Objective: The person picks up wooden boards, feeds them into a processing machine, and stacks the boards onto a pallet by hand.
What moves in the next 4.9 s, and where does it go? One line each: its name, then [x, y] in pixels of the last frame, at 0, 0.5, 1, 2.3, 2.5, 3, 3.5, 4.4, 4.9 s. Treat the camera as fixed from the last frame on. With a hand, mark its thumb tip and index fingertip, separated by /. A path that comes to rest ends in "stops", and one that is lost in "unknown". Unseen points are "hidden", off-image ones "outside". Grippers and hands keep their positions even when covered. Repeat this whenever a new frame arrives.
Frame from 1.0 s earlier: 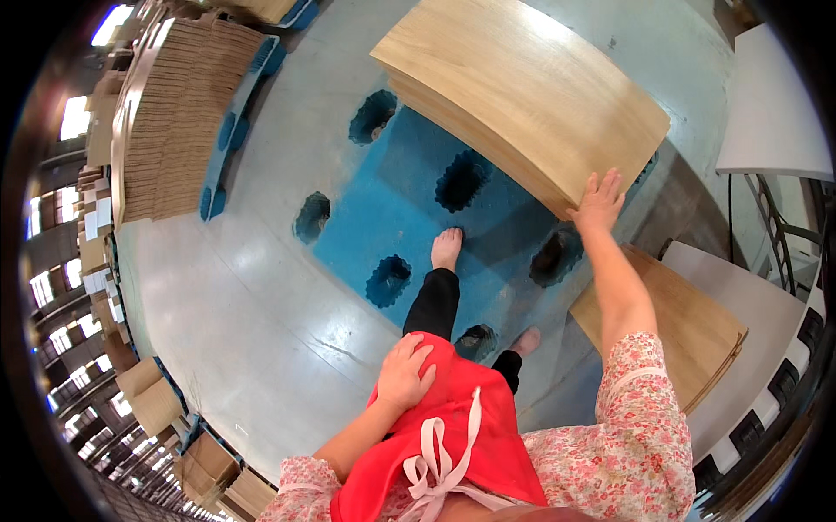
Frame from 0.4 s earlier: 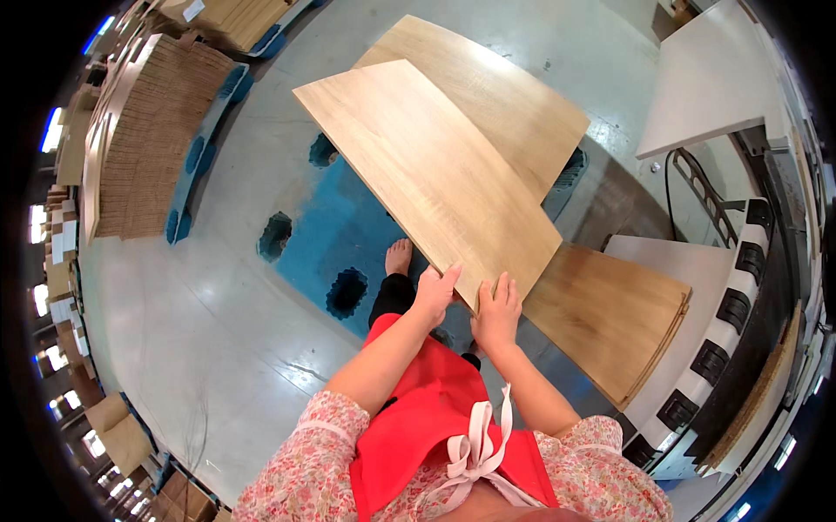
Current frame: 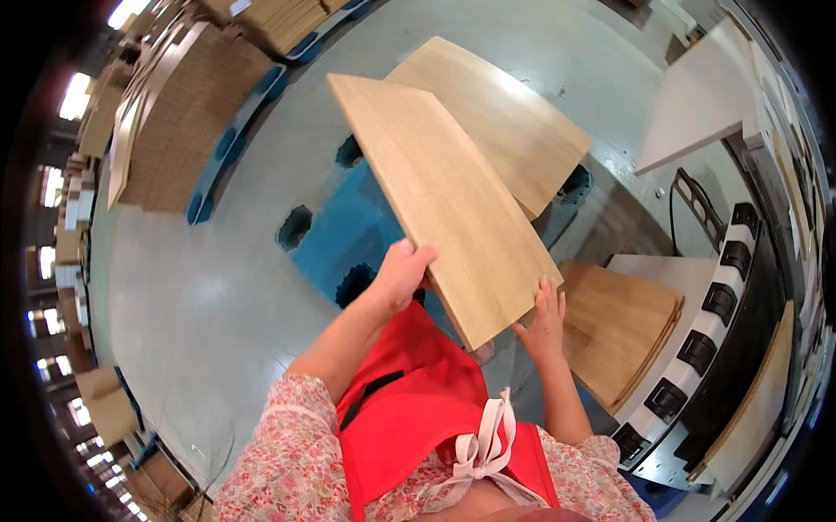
plain light wooden board: [451, 202] [509, 152] [578, 227] [725, 259] stops
wooden board with drilled holes: hidden hidden hidden [766, 440] [766, 440] [766, 440] [766, 440] [764, 444] [756, 456]
left hand: [435, 245]/[441, 243] [464, 220]/[481, 227] [446, 194]/[471, 186] [701, 484]/[688, 485] outside/[658, 519] outside/[653, 521] outside [746, 460]/[756, 452] [731, 477]/[743, 465]
right hand: [517, 323]/[535, 289] [512, 265]/[517, 256] [651, 333]/[652, 310] outside/[537, 516] outside outside/[562, 519] outside outside [722, 501]/[724, 497]

